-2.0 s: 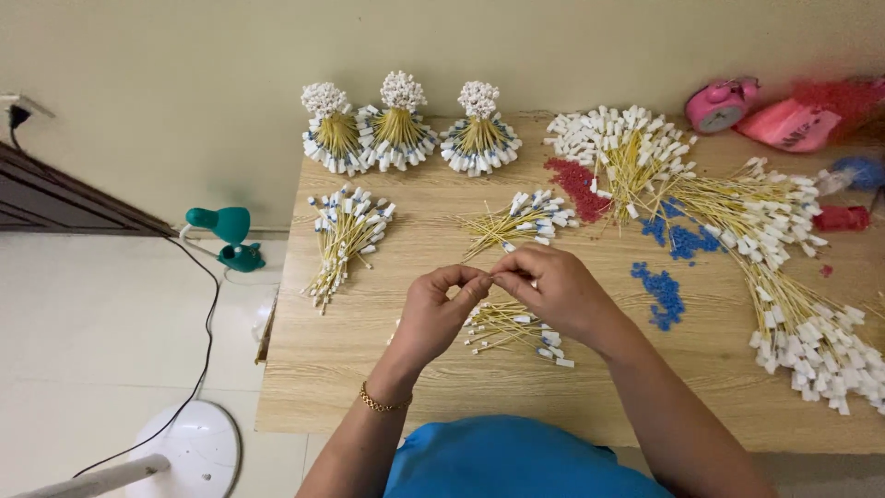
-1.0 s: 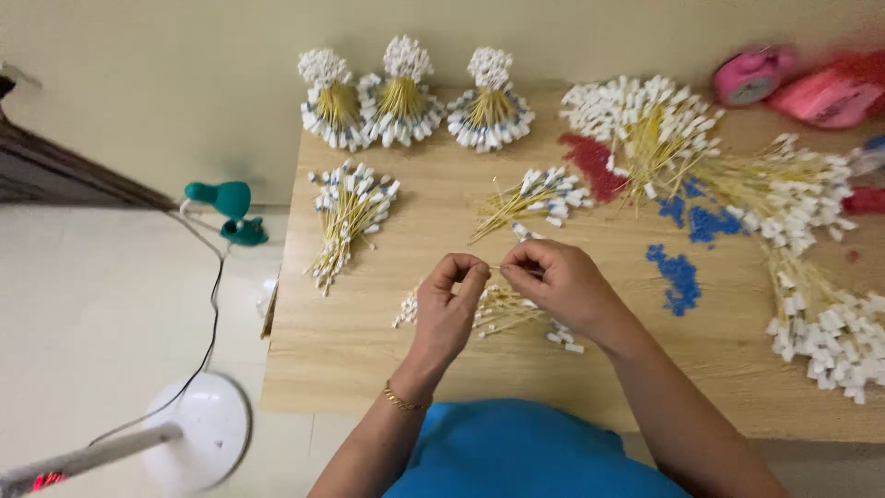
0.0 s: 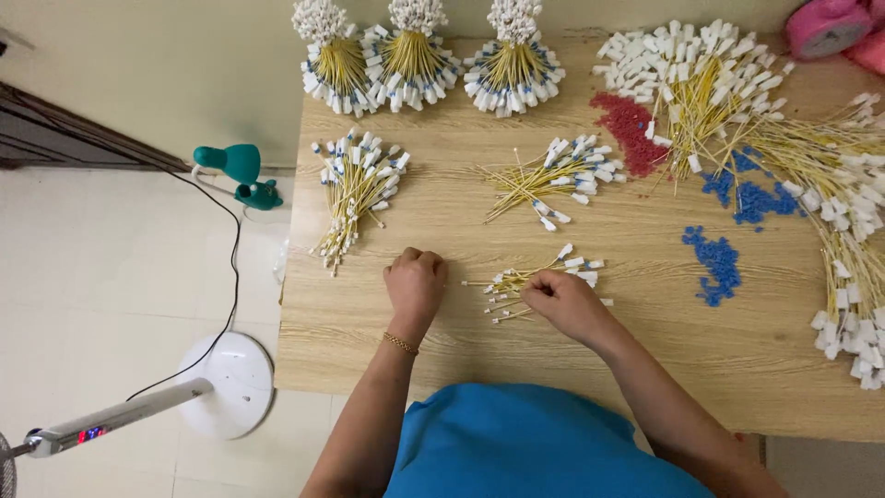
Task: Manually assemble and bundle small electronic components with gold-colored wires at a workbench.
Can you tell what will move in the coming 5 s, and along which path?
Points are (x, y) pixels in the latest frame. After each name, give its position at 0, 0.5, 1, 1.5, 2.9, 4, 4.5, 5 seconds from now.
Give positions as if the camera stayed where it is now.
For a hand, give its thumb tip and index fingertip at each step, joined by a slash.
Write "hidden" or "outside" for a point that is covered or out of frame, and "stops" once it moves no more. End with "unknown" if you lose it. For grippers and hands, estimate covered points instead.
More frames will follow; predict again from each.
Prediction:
gold wire with white and blue connector: (531, 286) (525, 258) (528, 264) (528, 267) hidden hidden hidden hidden
gold wire with white and blue connector: hidden hidden hidden hidden (552, 233) (530, 249) (526, 253) (519, 254)
left hand: (441, 263)/(438, 265) (496, 260)/(501, 249) (495, 267)/(503, 256) (501, 267)/(508, 259) (550, 241)/(544, 211) (494, 248)/(510, 246) (503, 254)/(509, 252) (495, 257)/(507, 266)
right hand: (524, 294)/(529, 298) (530, 260)/(533, 267) (532, 272)/(538, 275) (526, 275)/(536, 273) (570, 245)/(569, 230) (539, 253)/(543, 253) (533, 256)/(536, 259) (523, 259)/(521, 262)

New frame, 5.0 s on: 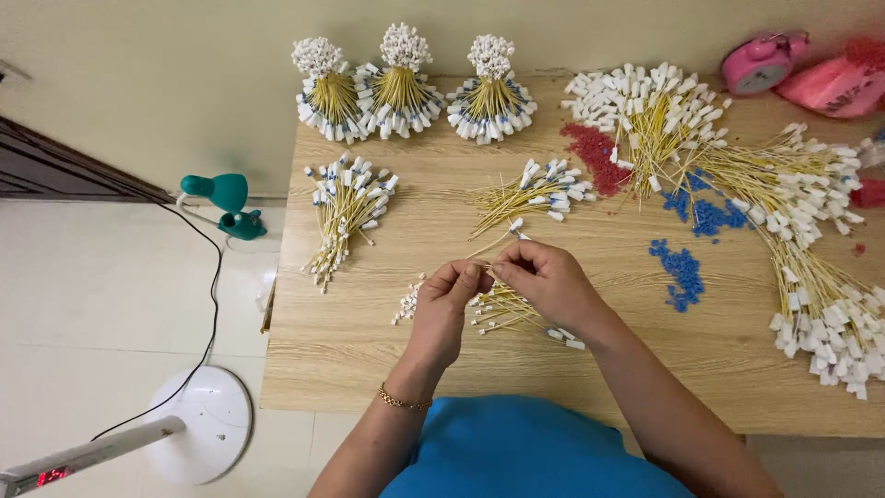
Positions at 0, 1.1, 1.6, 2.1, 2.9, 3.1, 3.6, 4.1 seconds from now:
gold wire with white and blue connector: (495, 264) (522, 283) (524, 275) (509, 268) (509, 269) (508, 267) (510, 271) (514, 276)
left hand: (473, 267)/(485, 276) (408, 274)/(403, 274) (431, 270)/(426, 272) (473, 264)/(483, 253) (488, 272)/(497, 271) (487, 272)/(497, 268) (481, 271)/(490, 261) (481, 273)/(490, 263)
right hand: (498, 268)/(497, 272) (516, 287)/(522, 290) (518, 278)/(521, 282) (514, 272)/(517, 279) (514, 276)/(519, 277) (512, 274)/(518, 276) (513, 277)/(521, 277) (510, 282)/(523, 278)

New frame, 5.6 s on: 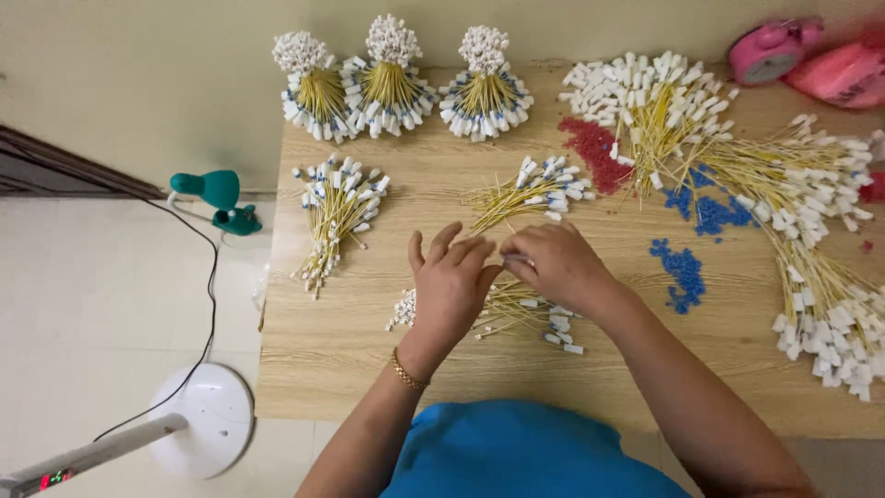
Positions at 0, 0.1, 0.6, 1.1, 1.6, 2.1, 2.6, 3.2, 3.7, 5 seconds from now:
gold wire with white and blue connector: (509, 257) (509, 262) (510, 266) (498, 264) (497, 267) (484, 275) (504, 284) stops
tiny white plastic cap: hidden hidden hidden hidden hidden hidden hidden hidden (444, 261) (487, 271)
left hand: (494, 265)/(488, 246) (499, 271)/(496, 262) (487, 273)/(491, 273) (473, 266)/(480, 256) (478, 268)/(482, 263) (464, 271)/(469, 270) (427, 300)/(420, 290) (439, 271)/(439, 271) (436, 259)/(447, 269) (468, 270)/(484, 267)
right hand: (506, 266)/(509, 254) (513, 271)/(517, 259) (519, 274)/(518, 255) (512, 270)/(515, 269) (511, 272)/(511, 273) (489, 278)/(495, 275) (500, 288)/(507, 291) (502, 286)/(503, 291) (500, 285)/(500, 287) (506, 283)/(513, 284)

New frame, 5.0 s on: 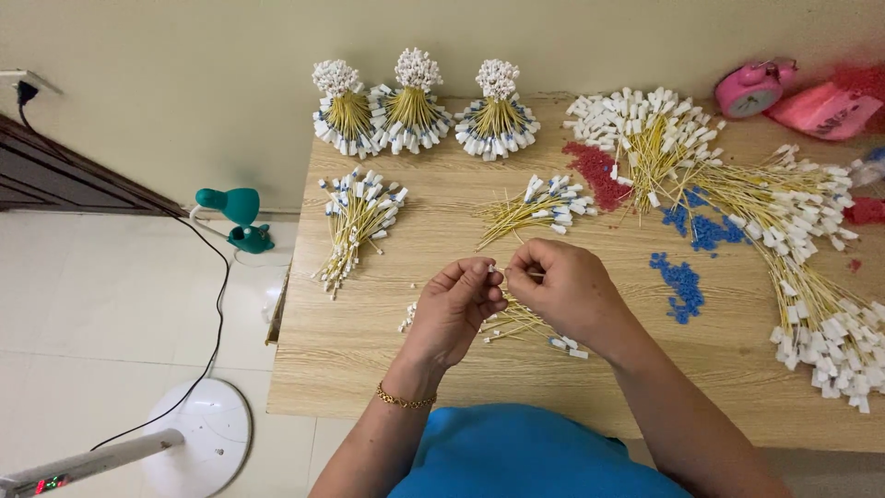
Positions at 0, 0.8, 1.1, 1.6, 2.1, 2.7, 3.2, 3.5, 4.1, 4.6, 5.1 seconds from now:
gold wire with white and blue connector: (517, 237) (517, 237) (517, 237) (518, 253) (534, 222) (536, 241) (514, 259) (515, 257) (510, 250) stops
left hand: (475, 266)/(489, 265) (484, 269)/(494, 271) (490, 279)/(499, 282) (468, 294)/(473, 302) (480, 252)/(481, 243) (498, 260)/(501, 259) (501, 271)/(500, 271) (496, 263)/(501, 261) (489, 256)/(494, 259) stops
right hand: (510, 275)/(516, 278) (509, 276)/(513, 280) (512, 286)/(516, 290) (521, 266)/(530, 257) (539, 220)/(542, 220) (566, 237)/(564, 228) (512, 266)/(513, 257) (514, 261)/(514, 257) (517, 257)/(518, 257) stops

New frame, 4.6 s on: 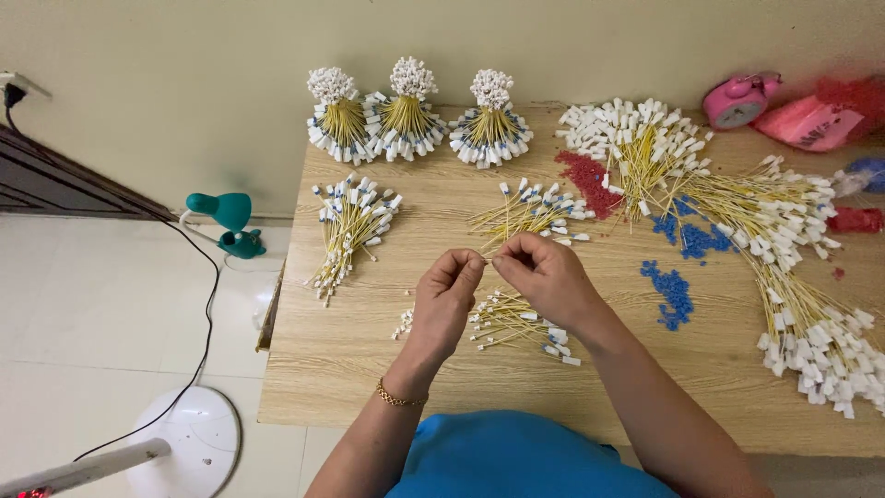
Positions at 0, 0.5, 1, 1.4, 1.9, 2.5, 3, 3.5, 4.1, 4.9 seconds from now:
gold wire with white and blue connector: (495, 259) (494, 259) (504, 256) (504, 257) (501, 265) (499, 269) (499, 264) (505, 259) (501, 271) (511, 300)
tiny white plastic cap: hidden hidden hidden hidden hidden hidden hidden (481, 269) (488, 270) (495, 300)
left hand: (478, 261)/(484, 266) (476, 260)/(481, 266) (457, 278)/(458, 267) (456, 276)/(470, 274) (475, 273)/(486, 269) (478, 272)/(485, 271) (474, 270)/(484, 266) (471, 269)/(482, 263) (475, 273)/(484, 263) (489, 308)/(494, 307)
right hand: (498, 262)/(500, 265) (497, 263)/(500, 270) (503, 260)/(505, 266) (502, 263)/(506, 272) (504, 271)/(509, 273) (501, 273)/(503, 275) (500, 270)/(505, 275) (505, 270)/(508, 277) (503, 271)/(507, 277) (506, 305)/(514, 306)

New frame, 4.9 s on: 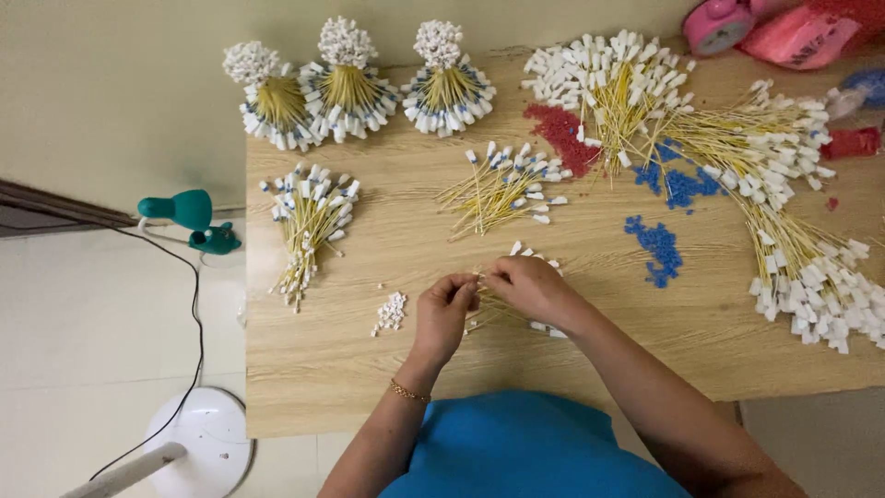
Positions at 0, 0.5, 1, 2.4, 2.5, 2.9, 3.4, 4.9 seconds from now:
gold wire with white and blue connector: hidden (526, 214) (507, 237) (467, 250) (465, 252) (469, 260) (487, 264) (477, 260)
left hand: (471, 285)/(476, 282) (447, 289)/(444, 280) (497, 250)/(490, 232) (449, 254)/(457, 252) (448, 254)/(456, 252) (455, 260)/(463, 263) (382, 272)/(376, 266) (456, 265)/(464, 260)
right hand: (488, 281)/(497, 280) (552, 213)/(550, 201) (522, 233)/(523, 219) (473, 255)/(474, 256) (471, 256)/(474, 256) (470, 269)/(471, 269) (484, 267)/(489, 270) (481, 264)/(487, 270)

